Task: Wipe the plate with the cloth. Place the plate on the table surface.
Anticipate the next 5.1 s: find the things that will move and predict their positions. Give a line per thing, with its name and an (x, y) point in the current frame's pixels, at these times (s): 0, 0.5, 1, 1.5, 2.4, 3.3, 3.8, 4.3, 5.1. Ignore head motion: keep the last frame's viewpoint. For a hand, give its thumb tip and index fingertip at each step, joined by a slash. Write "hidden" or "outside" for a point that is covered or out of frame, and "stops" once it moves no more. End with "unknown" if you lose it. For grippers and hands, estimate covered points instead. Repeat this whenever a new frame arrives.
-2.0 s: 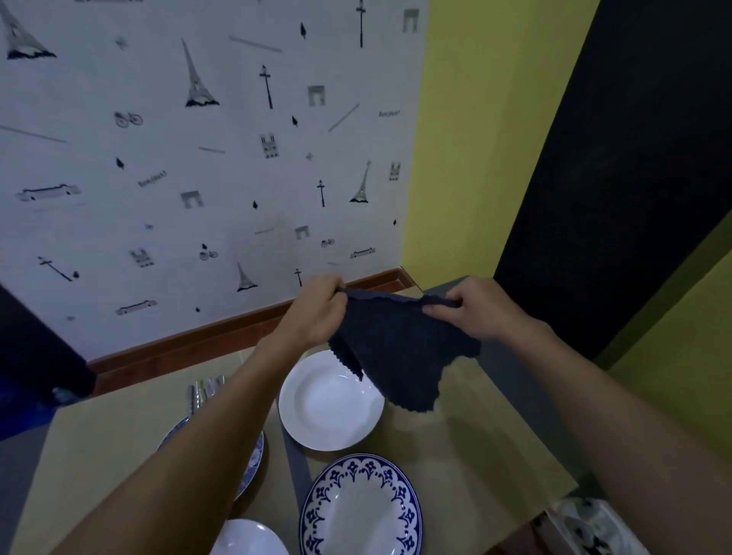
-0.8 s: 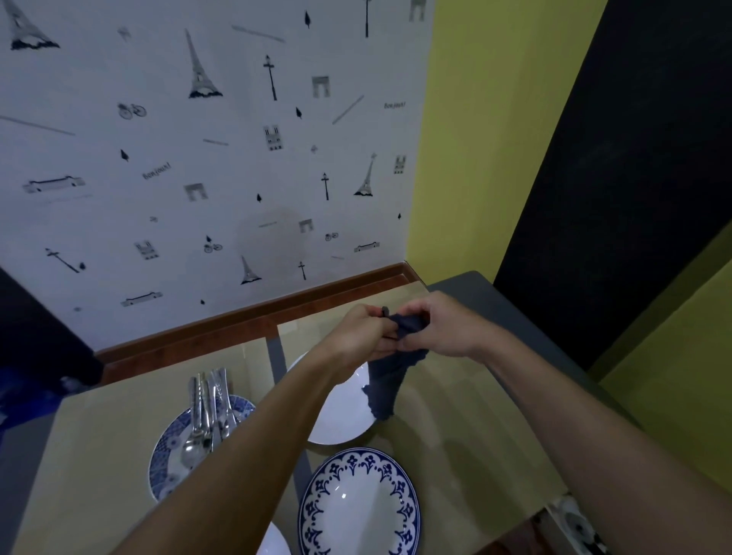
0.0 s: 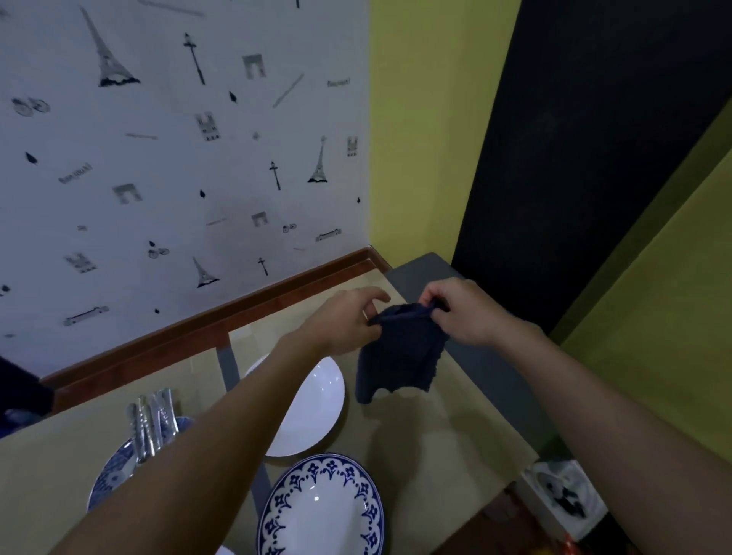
dark blue cloth: (400, 349) (491, 302) (528, 344) (506, 354) (492, 364) (492, 364) (492, 364) hidden hidden
blue-rimmed plate holding cutlery: (137, 467) (137, 467) (137, 467) (137, 467) (137, 467) (137, 467) (137, 467) (162, 479) (62, 473)
left hand: (378, 324)/(389, 307) (470, 286)/(461, 284) (501, 339)/(496, 343) (494, 368)/(493, 341) (465, 322)/(451, 305) (277, 357)/(265, 341) (129, 463)/(129, 455) (110, 519)/(104, 492) outside
right hand: (435, 307)/(420, 315) (520, 276)/(504, 277) (545, 331)/(539, 338) (508, 370)/(508, 347) (475, 320)/(487, 304) (290, 346)/(306, 326) (218, 441)/(228, 426) (207, 463)/(204, 455) (118, 453)/(108, 444)

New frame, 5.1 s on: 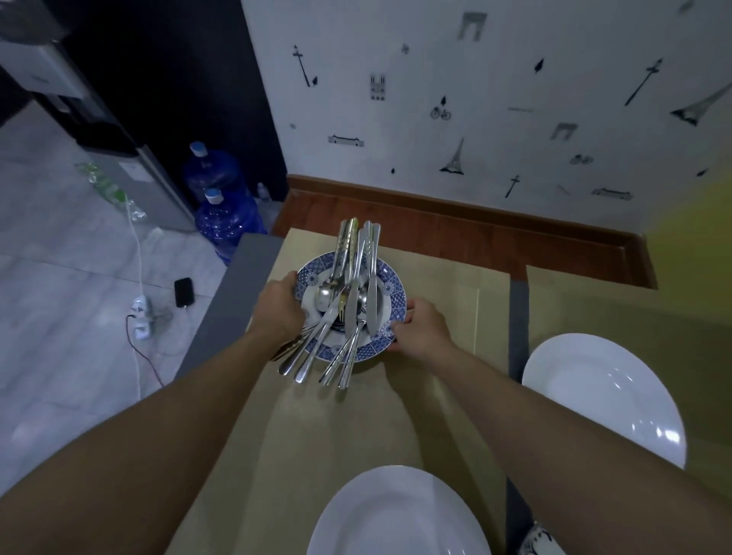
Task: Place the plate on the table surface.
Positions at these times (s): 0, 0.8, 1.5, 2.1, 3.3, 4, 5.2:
plain white plate: (398, 524) (398, 524) outside (302, 506) (268, 489) stops
plain white plate: (606, 400) (606, 400) (606, 400) (606, 400) (606, 400) (598, 414) (632, 355)
left hand: (296, 306)/(297, 286) (309, 335)/(311, 317) (314, 543)/(333, 513) (219, 481)/(238, 460) (393, 408)/(371, 369) (546, 396)/(528, 367) (578, 336)/(572, 313)
right hand: (394, 325)/(392, 310) (400, 351)/(405, 333) (466, 527)/(448, 500) (366, 467)/(352, 449) (430, 406)/(448, 361) (661, 423)/(665, 396) (701, 377)/(689, 354)

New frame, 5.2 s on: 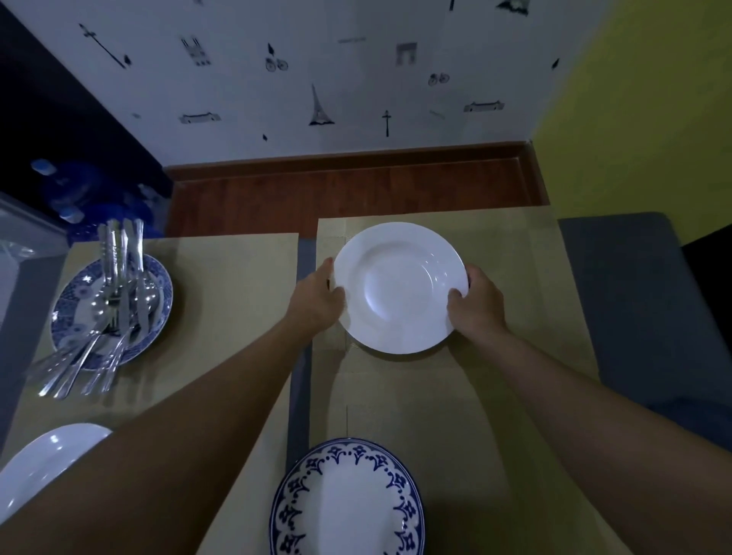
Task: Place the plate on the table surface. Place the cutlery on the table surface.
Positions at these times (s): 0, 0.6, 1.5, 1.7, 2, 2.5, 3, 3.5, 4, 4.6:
white plate with navy ornate border: (347, 509) (347, 509) (375, 496) (401, 476) (413, 460) (414, 456) (423, 457) stops
left hand: (345, 283)/(345, 261) (322, 375)/(318, 344) (307, 476)/(321, 468) (338, 459)/(350, 448) (354, 445)/(365, 436) (357, 438)/(359, 416) (309, 361)/(297, 311) (254, 337)/(237, 292) (212, 334)/(196, 294) (121, 332)/(116, 296)
right hand: (457, 292)/(455, 272) (413, 384)/(449, 350) (443, 527)/(423, 468) (471, 502)/(447, 450) (481, 486)/(460, 438) (460, 454)/(480, 419) (355, 358)/(402, 304) (303, 327)/(347, 268) (259, 322)/(305, 266) (162, 330)/(214, 288)

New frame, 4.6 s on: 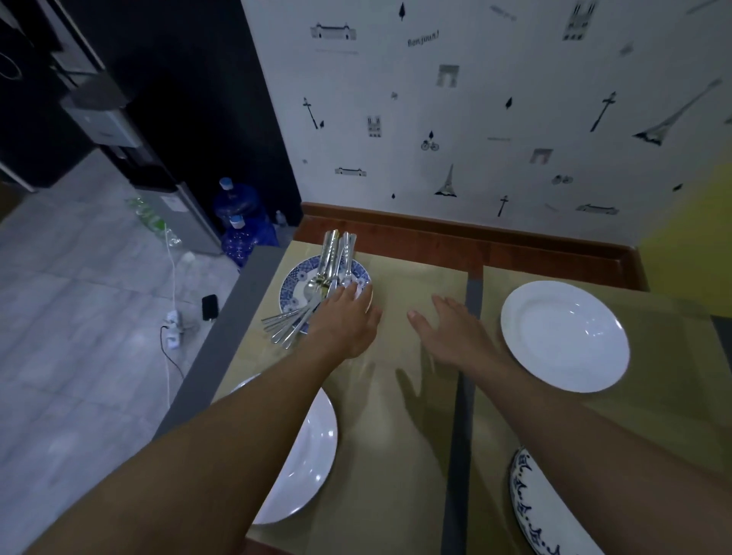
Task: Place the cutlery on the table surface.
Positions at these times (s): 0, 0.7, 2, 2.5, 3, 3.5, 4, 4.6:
silver spoon: hidden hidden (343, 286) (346, 284) (356, 290) (368, 290) (379, 286) (388, 290)
left hand: (377, 305)/(367, 281) (319, 286)/(319, 273) (311, 299)/(310, 282) (311, 303)/(303, 283) (311, 304)/(304, 283) (312, 305)/(304, 283) (325, 272)/(320, 280) (320, 265)/(320, 272)
right hand: (410, 310)/(433, 293) (363, 286)/(367, 285) (347, 282)/(347, 284) (356, 288)/(351, 294) (358, 292)/(364, 297) (369, 296)/(369, 304) (379, 292)/(377, 299) (389, 294)/(386, 300)

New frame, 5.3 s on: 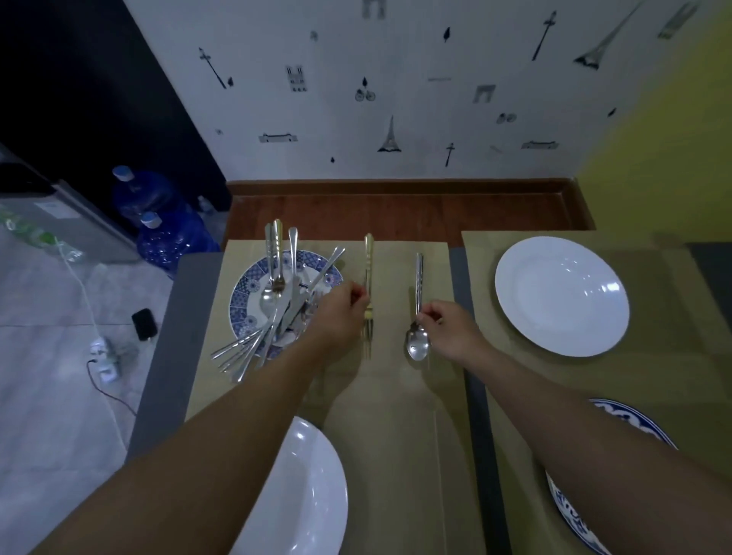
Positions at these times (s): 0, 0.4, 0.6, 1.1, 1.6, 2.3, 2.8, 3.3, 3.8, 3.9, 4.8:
silver spoon: (419, 309) (435, 322) stops
silver fork: (368, 294) (397, 314) (399, 319) stops
left hand: (364, 294)/(364, 298) (394, 322)/(396, 319) (397, 323)/(395, 321) (406, 336)/(405, 295) (407, 339)/(402, 300) (403, 339)/(402, 300) (365, 326)/(365, 315) (304, 304)/(304, 303) (299, 305)/(298, 301) (299, 303)/(296, 299) (307, 298)/(304, 295)
right hand: (419, 314)/(417, 322) (434, 328)/(434, 332) (434, 330)/(437, 321) (427, 345)/(426, 303) (427, 347)/(424, 303) (424, 340)/(424, 300) (391, 408)/(398, 364) (384, 459)/(390, 406) stops

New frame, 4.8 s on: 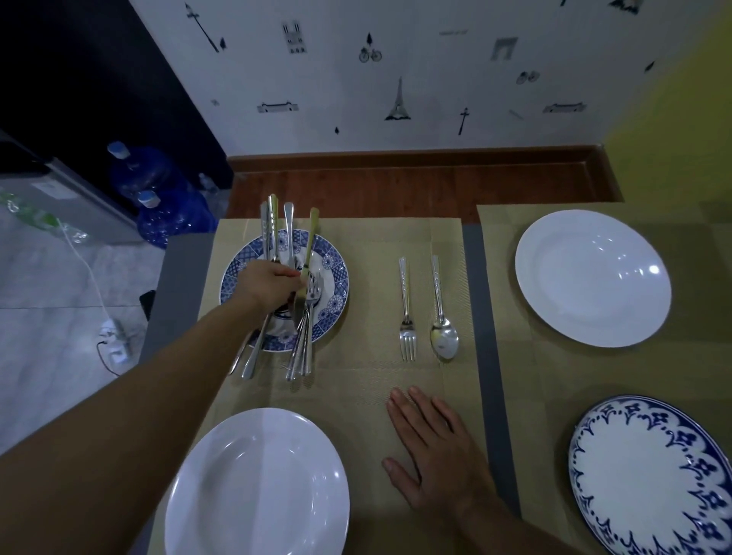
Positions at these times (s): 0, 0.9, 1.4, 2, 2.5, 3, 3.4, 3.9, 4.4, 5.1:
silver table knife: (305, 268) (387, 291) (382, 302) (382, 295) (383, 296) (383, 296) (383, 298) (374, 299) stops
left hand: (304, 281)/(301, 278) (387, 293)/(383, 298) (385, 316)/(371, 298) (381, 351)/(380, 272) (379, 351)/(382, 271) (380, 352)/(382, 271) (379, 357)/(379, 276) (373, 338)/(371, 330) (322, 345)/(319, 336) (262, 333)/(260, 334)
right hand: (388, 457)/(393, 399) (386, 456)/(392, 399) (387, 456)/(393, 399) (387, 456)/(393, 399) (388, 455)/(393, 399) (386, 455)/(392, 399) (386, 457)/(392, 399) (389, 452)/(392, 395) (391, 386)/(389, 371) (334, 313)/(338, 306)

